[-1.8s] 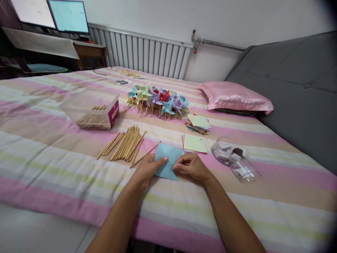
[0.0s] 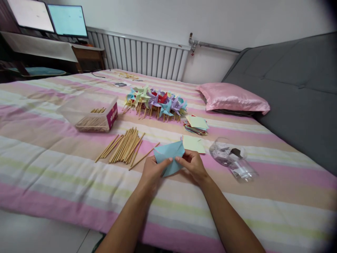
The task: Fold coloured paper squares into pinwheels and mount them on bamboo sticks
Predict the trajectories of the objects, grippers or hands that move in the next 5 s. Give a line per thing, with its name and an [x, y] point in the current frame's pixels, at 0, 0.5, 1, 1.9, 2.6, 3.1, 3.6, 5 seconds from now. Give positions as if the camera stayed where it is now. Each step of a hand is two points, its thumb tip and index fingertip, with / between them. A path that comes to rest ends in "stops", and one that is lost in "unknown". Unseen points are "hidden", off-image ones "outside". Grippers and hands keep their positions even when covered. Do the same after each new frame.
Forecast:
light blue paper pinwheel: [170, 156] [171, 159] [170, 160] [162, 155] [165, 153] [167, 153] [168, 153] [173, 159]
left hand: [176, 158]/[173, 157] [175, 157]/[175, 156] [176, 159]/[172, 157] [165, 152]/[161, 152] [170, 153]/[166, 154] [172, 154]/[168, 156] [174, 155]/[169, 156] [176, 159]/[174, 160]
right hand: [175, 159]/[176, 161] [176, 159]/[176, 160] [175, 159]/[176, 158] [171, 167]/[168, 164] [173, 157]/[174, 160] [174, 156]/[176, 160] [174, 157]/[176, 161] [177, 159]/[179, 146]

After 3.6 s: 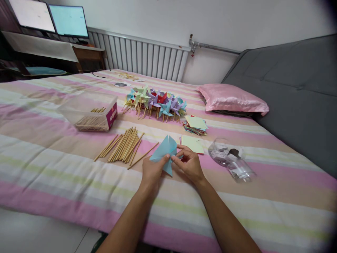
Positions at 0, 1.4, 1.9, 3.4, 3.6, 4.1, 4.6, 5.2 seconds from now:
light blue paper pinwheel: [166, 153] [172, 159] [170, 157] [169, 157] [167, 155] [170, 159] [169, 158] [159, 153]
left hand: [172, 155]/[168, 155] [175, 159]/[172, 160] [173, 157]/[171, 158] [172, 157]/[170, 156] [171, 155]/[169, 153] [174, 159]/[172, 158] [173, 157]/[169, 155] [160, 150]/[157, 148]
right hand: [172, 157]/[174, 160] [175, 159]/[177, 146] [177, 155]/[181, 144] [173, 157]/[178, 151] [175, 156]/[181, 144] [176, 156]/[180, 144] [174, 157]/[178, 143] [172, 164]/[165, 158]

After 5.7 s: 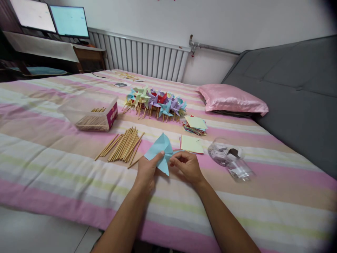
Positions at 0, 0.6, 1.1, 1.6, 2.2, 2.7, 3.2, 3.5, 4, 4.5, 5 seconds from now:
light blue paper pinwheel: [161, 152] [165, 151] [166, 152] [166, 152] [170, 153] [173, 166] [173, 168] [169, 161] [158, 152] [162, 152] [166, 151]
left hand: [166, 152]/[162, 152] [169, 153]/[166, 153] [172, 154]/[170, 155] [170, 153]/[168, 154] [174, 154]/[173, 154] [177, 162]/[174, 163] [177, 164]/[173, 165] [171, 157]/[168, 159] [160, 148]/[155, 149] [165, 151]/[161, 153] [169, 151]/[167, 151]
right hand: [169, 159]/[170, 162] [171, 156]/[173, 160] [173, 155]/[175, 160] [172, 156]/[176, 157] [177, 154]/[181, 142] [176, 163]/[174, 145] [175, 165]/[175, 144] [178, 155]/[182, 138] [169, 169]/[163, 160] [168, 165]/[166, 164] [172, 156]/[172, 158]

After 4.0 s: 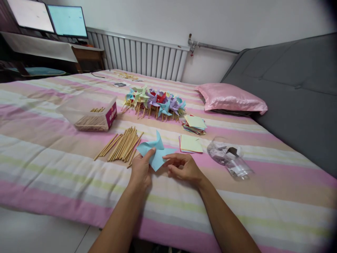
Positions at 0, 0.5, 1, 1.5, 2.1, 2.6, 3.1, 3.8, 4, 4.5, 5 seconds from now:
light blue paper pinwheel: [157, 151] [161, 151] [165, 150] [168, 149] [166, 151] [170, 156] [168, 171] [156, 154] [154, 152] [161, 151] [163, 149]
left hand: [159, 147]/[154, 148] [164, 150]/[160, 152] [167, 151]/[166, 151] [169, 152]/[169, 153] [168, 151]/[165, 151] [173, 156]/[171, 158] [173, 169]/[170, 172] [157, 152]/[154, 154] [154, 149]/[151, 151] [163, 151]/[159, 153] [164, 151]/[161, 153]
right hand: [168, 168]/[162, 159] [166, 164]/[165, 163] [171, 155]/[171, 157] [171, 155]/[173, 157] [171, 155]/[177, 153] [172, 158]/[174, 147] [170, 171]/[169, 156] [183, 150]/[184, 147] [167, 168]/[161, 160] [164, 164]/[161, 162] [168, 158]/[166, 160]

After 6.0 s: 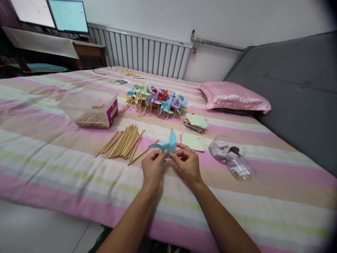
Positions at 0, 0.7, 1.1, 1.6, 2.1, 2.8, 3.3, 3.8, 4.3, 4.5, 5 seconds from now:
light blue paper pinwheel: [167, 146] [170, 146] [160, 147] [157, 148] [162, 147] [164, 148] [163, 148] [162, 149] [160, 147] [163, 148] hidden
left hand: [168, 150]/[168, 152] [170, 151]/[170, 152] [159, 149]/[159, 151] [157, 148]/[155, 152] [162, 149]/[160, 152] [164, 151]/[163, 151] [162, 152]/[162, 152] [162, 152]/[163, 150] stops
right hand: [171, 153]/[172, 157] [170, 153]/[171, 157] [178, 147]/[178, 151] [194, 146]/[194, 142] [254, 183]/[251, 177] [240, 172]/[238, 170] [246, 173]/[241, 168] [251, 181]/[242, 172] [184, 141]/[178, 138] [180, 146]/[175, 146] [182, 151]/[176, 149]

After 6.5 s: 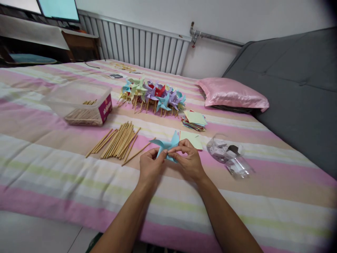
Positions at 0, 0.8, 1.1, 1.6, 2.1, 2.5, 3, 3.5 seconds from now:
right hand: [169, 153]/[168, 151] [169, 152]/[170, 154] [169, 151]/[172, 154] [171, 151]/[175, 139] [170, 152]/[171, 150] stops

